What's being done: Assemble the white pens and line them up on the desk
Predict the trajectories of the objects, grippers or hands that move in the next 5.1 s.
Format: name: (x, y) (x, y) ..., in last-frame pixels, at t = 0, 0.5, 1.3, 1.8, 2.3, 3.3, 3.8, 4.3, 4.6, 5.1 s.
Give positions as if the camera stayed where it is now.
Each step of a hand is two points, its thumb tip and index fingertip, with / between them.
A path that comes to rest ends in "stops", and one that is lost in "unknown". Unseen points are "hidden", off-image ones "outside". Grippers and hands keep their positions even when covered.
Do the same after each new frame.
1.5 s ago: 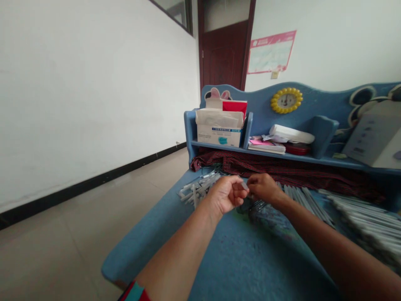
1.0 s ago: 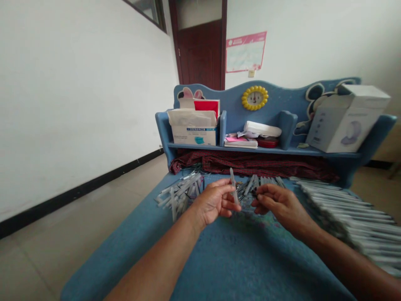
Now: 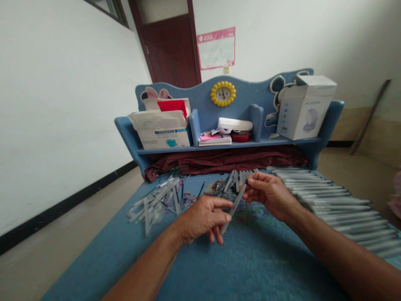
white translucent pen: (234, 208) (234, 208) (236, 210) (213, 190) (218, 198) (213, 193) (213, 192) stops
left hand: (232, 219)/(237, 207) (230, 219)/(233, 216) (232, 230)/(231, 231) (217, 194)/(218, 197) (221, 194)/(223, 200) (224, 197)/(224, 198) (224, 195)/(223, 197) (223, 194)/(222, 194) stops
right hand: (247, 180)/(249, 183) (248, 184)/(249, 185) (246, 190)/(246, 189) (239, 198)/(242, 195) (230, 213)/(227, 215) (233, 211)/(230, 211) (231, 208)/(236, 217) (230, 208)/(232, 208) (229, 203)/(230, 216) (226, 206)/(231, 210)

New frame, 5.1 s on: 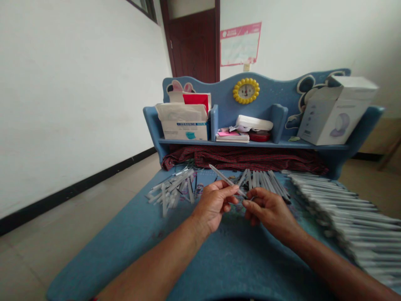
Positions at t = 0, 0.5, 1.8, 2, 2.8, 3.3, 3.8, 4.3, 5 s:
white translucent pen: (228, 181) (229, 181) (240, 178) (240, 181) (233, 189) (229, 192) (227, 194) (228, 194) (235, 192)
left hand: (240, 188)/(236, 187) (241, 188)/(237, 189) (190, 180)/(190, 182) (179, 186)/(180, 187) (190, 189)/(193, 187) (209, 182)/(214, 176) (210, 177)/(209, 173) (215, 175)/(213, 178) (224, 179)/(220, 183)
right hand: (242, 199)/(244, 204) (246, 192)/(244, 206) (249, 195)/(249, 205) (248, 198)/(248, 208) (243, 203)/(245, 215) (239, 206)/(241, 216) (237, 212)/(239, 221) (238, 210)/(241, 220) (246, 204)/(250, 217)

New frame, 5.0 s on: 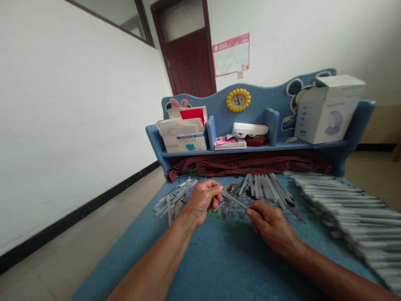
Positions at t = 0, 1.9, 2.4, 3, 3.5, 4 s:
white translucent pen: (234, 200) outside hidden hidden hidden hidden
loose bunch of white pen barrels: (173, 200) (173, 200) (173, 200) (180, 196) (198, 197) (195, 210)
left hand: (224, 187)/(221, 191) (223, 183)/(222, 183) (177, 183)/(174, 185) (193, 191)/(183, 194) (205, 198)/(199, 197) (178, 181)/(168, 186)

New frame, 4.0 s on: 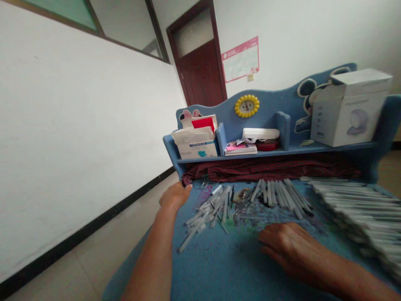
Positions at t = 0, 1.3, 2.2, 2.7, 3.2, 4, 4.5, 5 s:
white pen barrel with cap: (213, 195) (216, 191) (217, 182) (218, 180) (216, 181) (208, 188) (210, 189) (211, 192)
thin black ink refill: hidden hidden (232, 197) (232, 197) (232, 197) (226, 199) (230, 202) (224, 207)
left hand: (192, 186)/(183, 189) (219, 200)/(216, 201) (219, 193)/(217, 196) (221, 192)/(219, 194) (219, 192)/(217, 194) (212, 191)/(210, 191) (214, 192)/(213, 192) (214, 193)/(214, 192)

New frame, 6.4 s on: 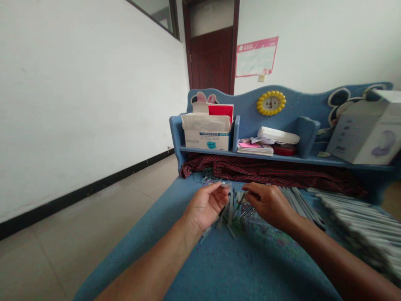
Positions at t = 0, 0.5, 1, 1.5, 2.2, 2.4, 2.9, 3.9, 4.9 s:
white pen barrel with cap: (223, 186) (223, 186) (222, 186) (219, 185) (211, 180) (211, 179) (216, 178) stops
bunch of grey pen barrels: (298, 201) (298, 201) (298, 201) (298, 201) (298, 201) (298, 201) (298, 201) (284, 194) (295, 197)
left hand: (220, 185)/(224, 185) (220, 184)/(222, 185) (220, 184)/(221, 184) (219, 183)/(222, 184) (213, 179)/(215, 181) (212, 177)/(213, 178) (217, 179)/(220, 179) (223, 183)/(224, 182) (224, 184)/(223, 181)
right hand: (248, 194)/(241, 191) (244, 194)/(238, 196) (247, 194)/(242, 196) (242, 199)/(242, 202) (240, 207)/(242, 212) (264, 201)/(262, 202) (320, 215)/(306, 211) (288, 204)/(294, 206) (252, 188)/(254, 183)

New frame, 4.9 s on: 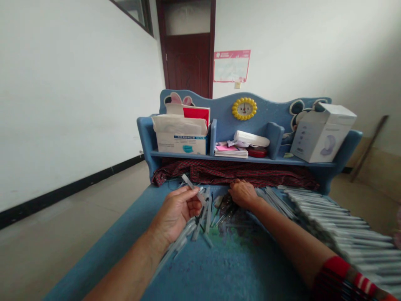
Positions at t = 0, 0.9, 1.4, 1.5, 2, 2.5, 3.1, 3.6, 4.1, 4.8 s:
white pen barrel with cap: (194, 189) (197, 190) (198, 191) (199, 190) (200, 191) (202, 192) (203, 192) (204, 193) (204, 195) (205, 199)
bunch of grey pen barrels: (268, 198) (272, 204) (277, 204) (276, 203) (270, 197) (276, 201) (270, 201) (273, 201) (272, 205) (272, 205)
left hand: (200, 192)/(199, 190) (203, 193)/(202, 191) (205, 194)/(203, 192) (205, 195)/(204, 193) (206, 196)/(205, 194) (207, 198)/(207, 194) (210, 199)/(209, 196) (211, 199)/(209, 195) (210, 199)/(209, 196) (211, 201)/(211, 201)
right hand: (231, 193)/(232, 188) (237, 210)/(237, 212) (242, 197)/(244, 193) (245, 198)/(247, 200) (255, 211)/(255, 199) (263, 229)/(263, 222) (278, 218)/(269, 209) (283, 219)/(282, 220) (280, 232)/(281, 235) (288, 239)/(282, 245)

